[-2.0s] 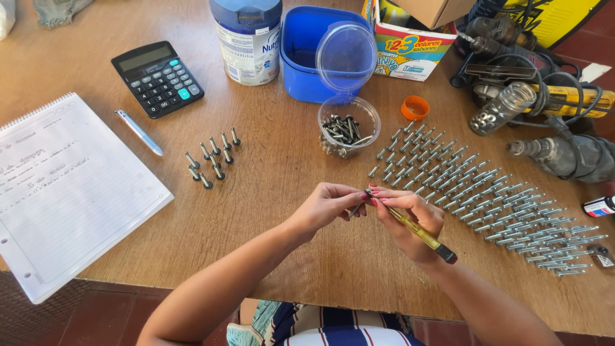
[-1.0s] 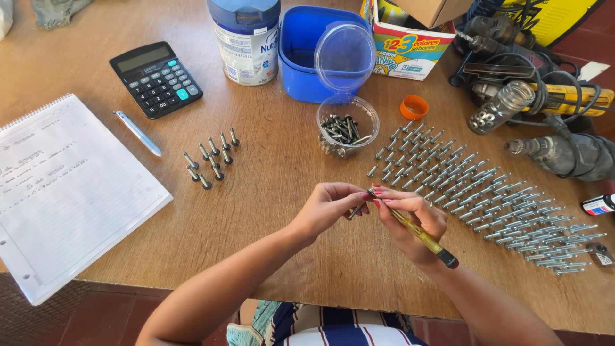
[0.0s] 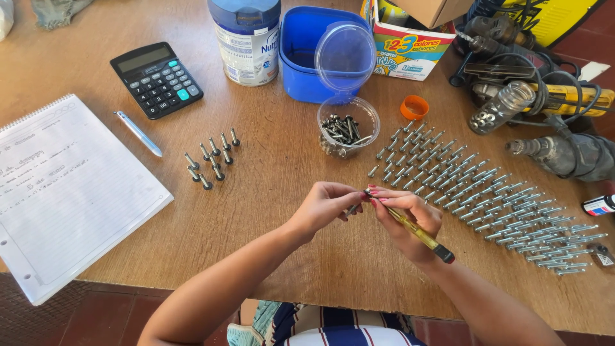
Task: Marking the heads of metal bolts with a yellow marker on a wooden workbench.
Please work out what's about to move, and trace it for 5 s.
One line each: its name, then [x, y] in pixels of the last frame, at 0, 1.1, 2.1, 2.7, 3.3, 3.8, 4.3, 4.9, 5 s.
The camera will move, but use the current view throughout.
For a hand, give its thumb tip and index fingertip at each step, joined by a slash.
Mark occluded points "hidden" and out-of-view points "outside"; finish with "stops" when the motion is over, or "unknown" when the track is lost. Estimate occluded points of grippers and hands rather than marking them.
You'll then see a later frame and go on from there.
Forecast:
left hand: [363, 198]/[367, 199] [370, 201]/[373, 197] [368, 203]/[372, 196] [368, 203]/[372, 194] [369, 205]/[373, 197] [372, 207]/[372, 197] [370, 205]/[376, 204] stops

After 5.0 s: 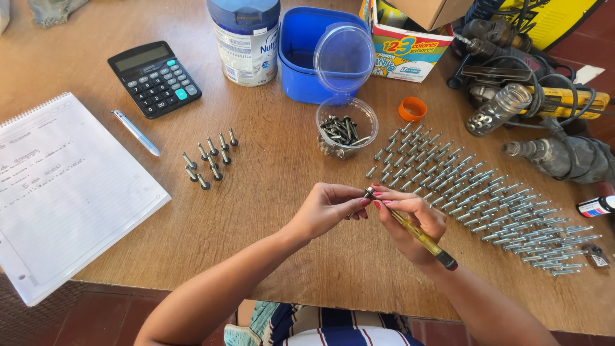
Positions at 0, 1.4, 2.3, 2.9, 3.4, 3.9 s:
yellow pen-like marker tool with black and red end: [419, 235] [416, 236] [415, 240] [414, 237] [422, 234] [408, 224]
metal bolt with black washer: [362, 203] [362, 209] [360, 208] [360, 209] [358, 197] [357, 190]
left hand: [368, 203]/[373, 195] [369, 206]/[376, 200] [368, 211]/[367, 201] [369, 211]/[368, 201] [367, 200]/[366, 190] [358, 187]/[362, 184]

